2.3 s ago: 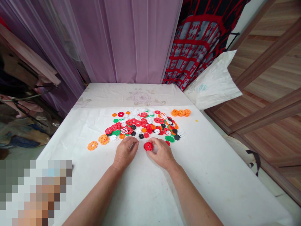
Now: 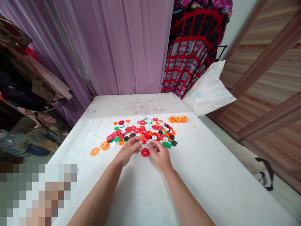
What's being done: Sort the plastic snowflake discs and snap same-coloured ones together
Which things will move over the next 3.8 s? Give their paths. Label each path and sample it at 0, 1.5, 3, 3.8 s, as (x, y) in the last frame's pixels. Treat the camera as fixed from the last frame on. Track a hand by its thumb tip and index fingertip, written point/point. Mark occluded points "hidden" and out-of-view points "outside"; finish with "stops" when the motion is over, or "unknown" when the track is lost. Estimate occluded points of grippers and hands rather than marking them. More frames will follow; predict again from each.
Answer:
pinkish-red snowflake disc: (143, 141) (146, 151) (146, 151) (144, 149)
left hand: (143, 142)/(142, 140) (126, 141)/(128, 138) (126, 141)/(128, 139) (142, 149)/(143, 153)
right hand: (150, 148)/(150, 143) (147, 155)/(145, 147) (144, 154)/(144, 149) (148, 147)/(146, 152)

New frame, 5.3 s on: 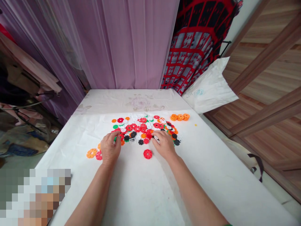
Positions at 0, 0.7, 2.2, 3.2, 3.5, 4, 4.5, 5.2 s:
right hand: (153, 138)/(150, 136) (153, 135)/(152, 132) (152, 158)/(148, 143) (150, 157)/(146, 144) (150, 158)/(146, 144) (150, 154)/(150, 141) (150, 157)/(149, 142) (150, 157)/(148, 142)

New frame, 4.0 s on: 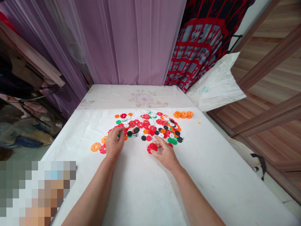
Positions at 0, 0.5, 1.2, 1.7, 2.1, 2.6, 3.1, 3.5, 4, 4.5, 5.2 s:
red snowflake disc: hidden hidden hidden hidden (152, 130) (153, 128) (155, 147) (151, 148) stops
right hand: (152, 150)/(153, 137) (153, 152)/(151, 138) (152, 152)/(151, 138) (151, 153)/(150, 139) (157, 136)/(154, 134) (152, 129)/(153, 126) (156, 151)/(156, 139) (154, 153)/(151, 139) stops

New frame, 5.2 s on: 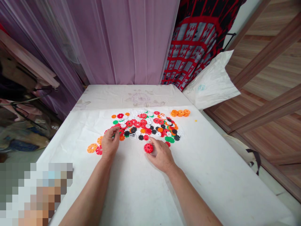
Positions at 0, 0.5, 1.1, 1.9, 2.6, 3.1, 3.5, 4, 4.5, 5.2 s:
left hand: (118, 132)/(119, 128) (118, 131)/(119, 128) (118, 131)/(119, 128) (122, 138)/(124, 135) stops
right hand: (149, 152)/(148, 138) (149, 151)/(148, 138) (177, 135)/(175, 134) (167, 135)/(165, 132) (166, 132)/(164, 130) (164, 132)/(163, 132) (158, 137)/(155, 135) (151, 145)/(151, 145) (152, 145)/(151, 143) (144, 150)/(141, 142)

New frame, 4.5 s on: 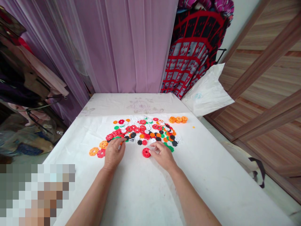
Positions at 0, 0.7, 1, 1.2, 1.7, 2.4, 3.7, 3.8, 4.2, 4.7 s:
left hand: (124, 142)/(126, 140) (124, 142)/(126, 140) (124, 142)/(126, 140) (124, 142)/(126, 141) (123, 141)/(126, 140) (132, 141)/(126, 132) (114, 144)/(117, 139) (114, 145)/(117, 140) (114, 143)/(116, 140) (102, 134)/(103, 131)
right hand: (151, 150)/(150, 148) (143, 155)/(140, 146) (144, 154)/(141, 146) (143, 155)/(140, 147) (149, 148)/(145, 147) (151, 146)/(148, 146) stops

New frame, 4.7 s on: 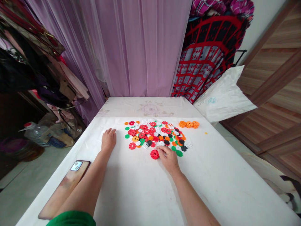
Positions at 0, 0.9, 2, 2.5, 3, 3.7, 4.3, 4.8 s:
pinkish-red snowflake disc: hidden hidden hidden hidden (144, 138) (157, 152) (162, 149) (156, 153)
left hand: (114, 133)/(115, 130) (115, 136)/(118, 132) (136, 139)/(138, 136) (136, 135)/(135, 133) (142, 137)/(142, 134) (160, 151)/(156, 151) (137, 136)/(137, 140) (134, 137)/(136, 139)
right hand: (159, 149)/(156, 149) (159, 149)/(155, 149) (159, 149)/(155, 149) (159, 149)/(155, 149) (161, 147)/(159, 144) (155, 155)/(156, 148) (160, 151)/(162, 145) (153, 156)/(155, 149)

